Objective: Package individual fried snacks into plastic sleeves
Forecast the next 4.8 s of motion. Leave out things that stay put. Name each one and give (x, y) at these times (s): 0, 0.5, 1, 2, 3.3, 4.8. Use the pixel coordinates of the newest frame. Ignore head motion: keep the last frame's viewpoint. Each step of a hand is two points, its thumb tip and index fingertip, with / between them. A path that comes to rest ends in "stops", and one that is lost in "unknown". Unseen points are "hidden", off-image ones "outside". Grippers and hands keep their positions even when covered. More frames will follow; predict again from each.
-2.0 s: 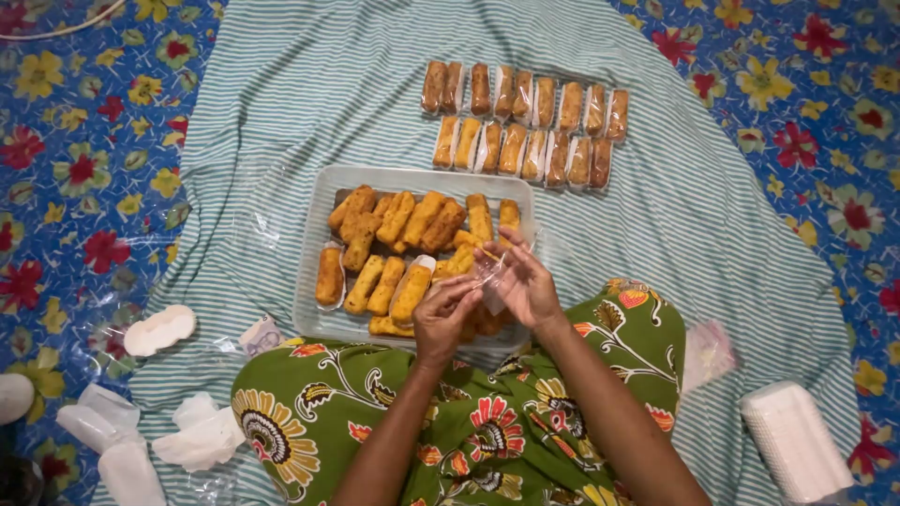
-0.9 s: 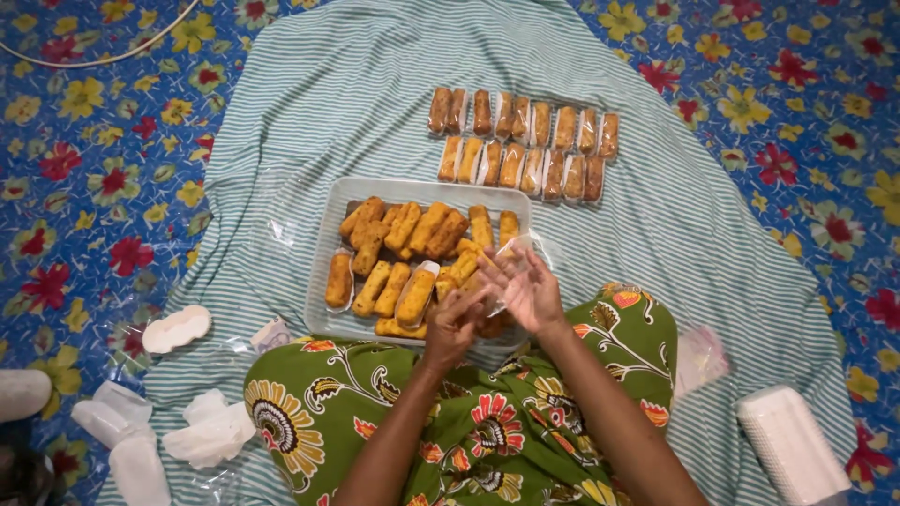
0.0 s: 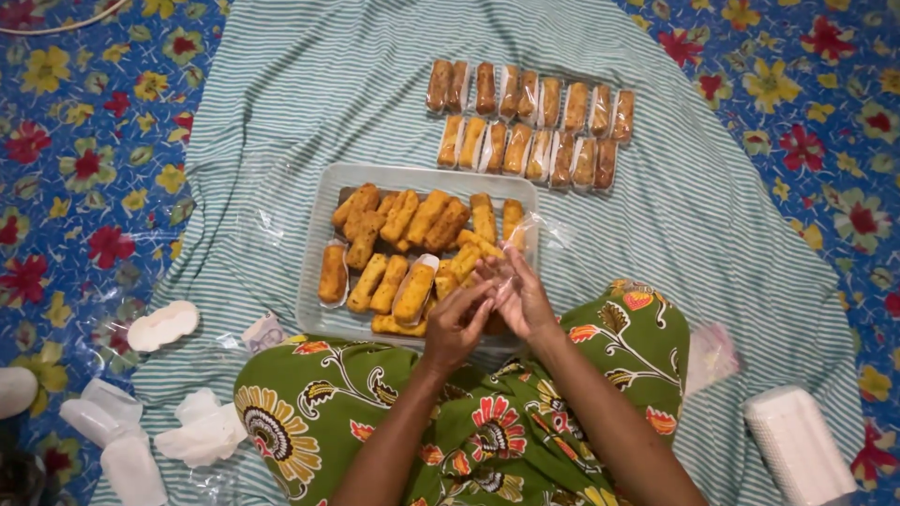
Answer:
fried snack on white paper liner: (413, 290) (413, 290) (417, 286) (456, 296) (491, 292) (504, 272)
left hand: (494, 302)/(493, 280) (437, 278)/(417, 258) (431, 300)/(401, 277) (456, 321)/(444, 294) (496, 311)/(484, 289) (490, 307)/(480, 284)
right hand: (512, 249)/(501, 243) (524, 247)/(510, 242) (531, 248)/(516, 243) (533, 243)/(517, 236) (502, 264)/(491, 242) (498, 265)/(490, 252)

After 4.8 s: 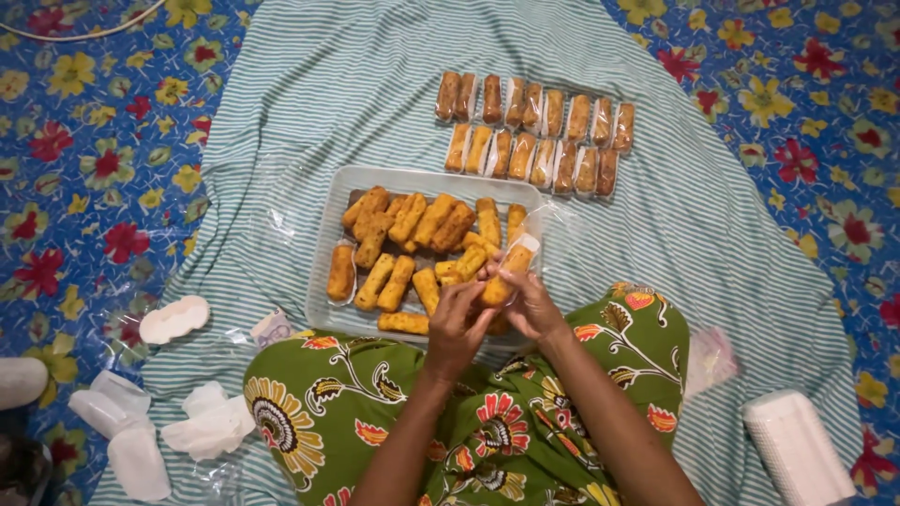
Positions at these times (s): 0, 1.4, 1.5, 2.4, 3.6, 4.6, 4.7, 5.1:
clear plastic sleeve: (525, 245) (524, 252) (523, 251) (499, 259) (496, 266) (463, 311) stops
fried snack on white paper liner: (508, 274) (509, 284) (508, 283) (499, 262) (496, 259) (467, 311) stops
left hand: (494, 307)/(484, 285) (493, 315)/(488, 300) (493, 312)/(488, 300) (482, 301)/(463, 296) (485, 338)/(465, 303) (452, 287)/(447, 279) (454, 293)/(452, 288) (445, 285)/(439, 292)
right hand: (502, 267)/(494, 255) (525, 248)/(505, 248) (519, 251)/(503, 245) (482, 277)/(480, 267) (479, 292)/(483, 287) (493, 337)/(473, 323) (493, 342)/(477, 327) (473, 334)/(468, 302)

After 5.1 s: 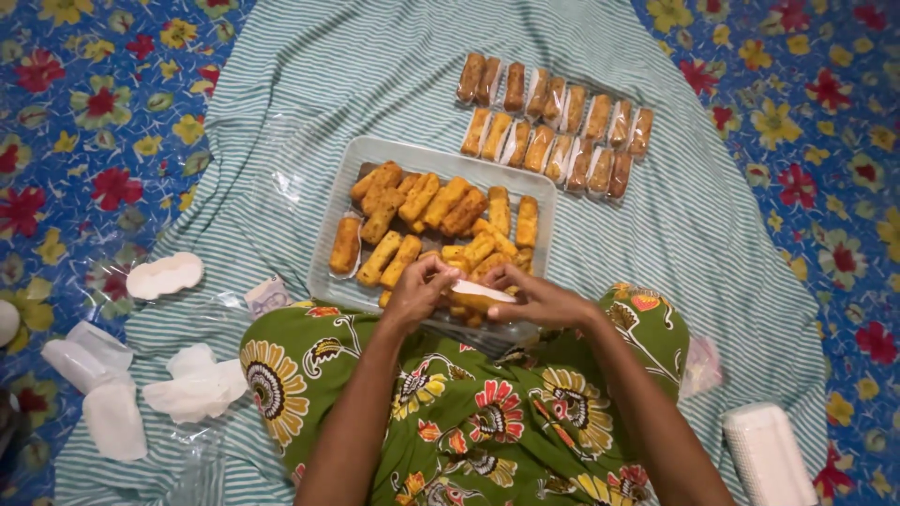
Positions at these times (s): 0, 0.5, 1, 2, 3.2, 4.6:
left hand: (461, 270)/(454, 276) (461, 272)/(450, 284) (460, 274)/(444, 286) (449, 275)/(441, 269) (474, 293)/(459, 265) (465, 271)/(468, 254)
right hand: (490, 321)/(484, 289) (498, 305)/(504, 311) (499, 305)/(513, 311) (497, 289)/(514, 295) (501, 286)/(521, 310) (476, 322)/(473, 277)

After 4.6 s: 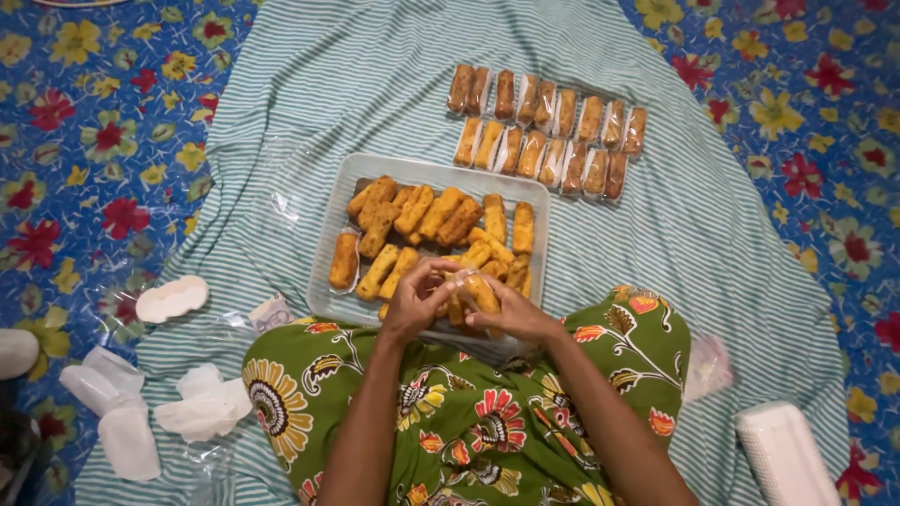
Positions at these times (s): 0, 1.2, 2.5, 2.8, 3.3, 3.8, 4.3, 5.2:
left hand: (456, 283)/(459, 265) (464, 299)/(458, 274) (447, 296)/(450, 292) (455, 301)/(458, 281) (455, 299)/(458, 285) (448, 293)/(456, 276) (451, 294)/(457, 285) (438, 271)/(434, 258)
right hand: (470, 332)/(466, 287) (471, 334)/(468, 294) (470, 344)/(462, 299) (473, 346)/(464, 302) (469, 343)/(460, 300) (466, 342)/(462, 294) (470, 345)/(464, 305) (470, 312)/(487, 261)

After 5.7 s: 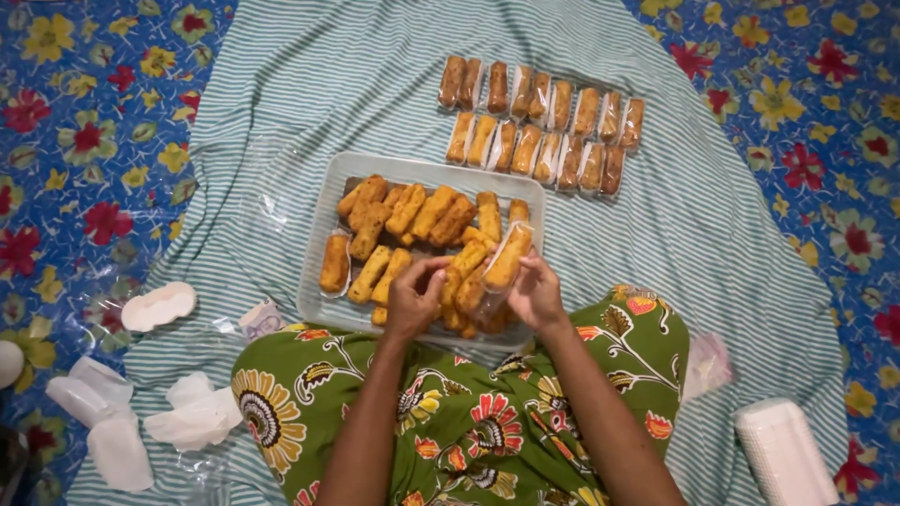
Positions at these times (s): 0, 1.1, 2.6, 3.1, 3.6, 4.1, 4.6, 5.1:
clear plastic sleeve: (502, 268) (507, 262) (512, 254) (510, 260) (516, 263) (513, 258) stops
left hand: (443, 271)/(449, 261) (494, 305)/(478, 268) (489, 286)/(488, 289) (482, 290)/(479, 285) (469, 299)/(461, 304) (479, 292)/(481, 283) (498, 290)/(489, 273) (487, 283)/(482, 282)
right hand: (523, 259)/(513, 236) (494, 288)/(524, 241) (489, 281)/(528, 243) (487, 289)/(526, 247) (498, 282)/(535, 245) (490, 286)/(529, 248) stops

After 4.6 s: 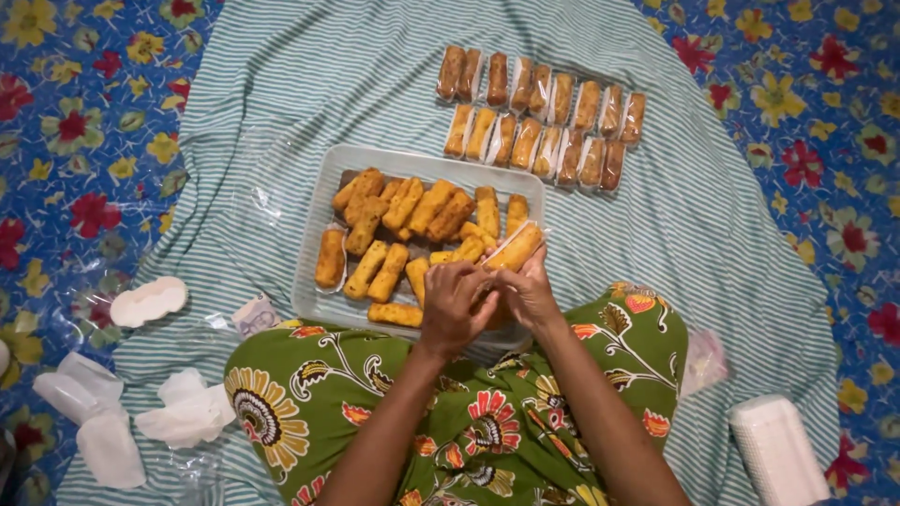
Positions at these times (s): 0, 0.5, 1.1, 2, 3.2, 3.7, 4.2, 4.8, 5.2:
left hand: (496, 292)/(488, 275) (485, 285)/(480, 284) (482, 300)/(484, 298) (486, 292)/(488, 286) (486, 299)/(491, 297) (489, 301)/(493, 301) (490, 298)/(481, 301) (482, 288)/(479, 280) (484, 302)/(480, 287)

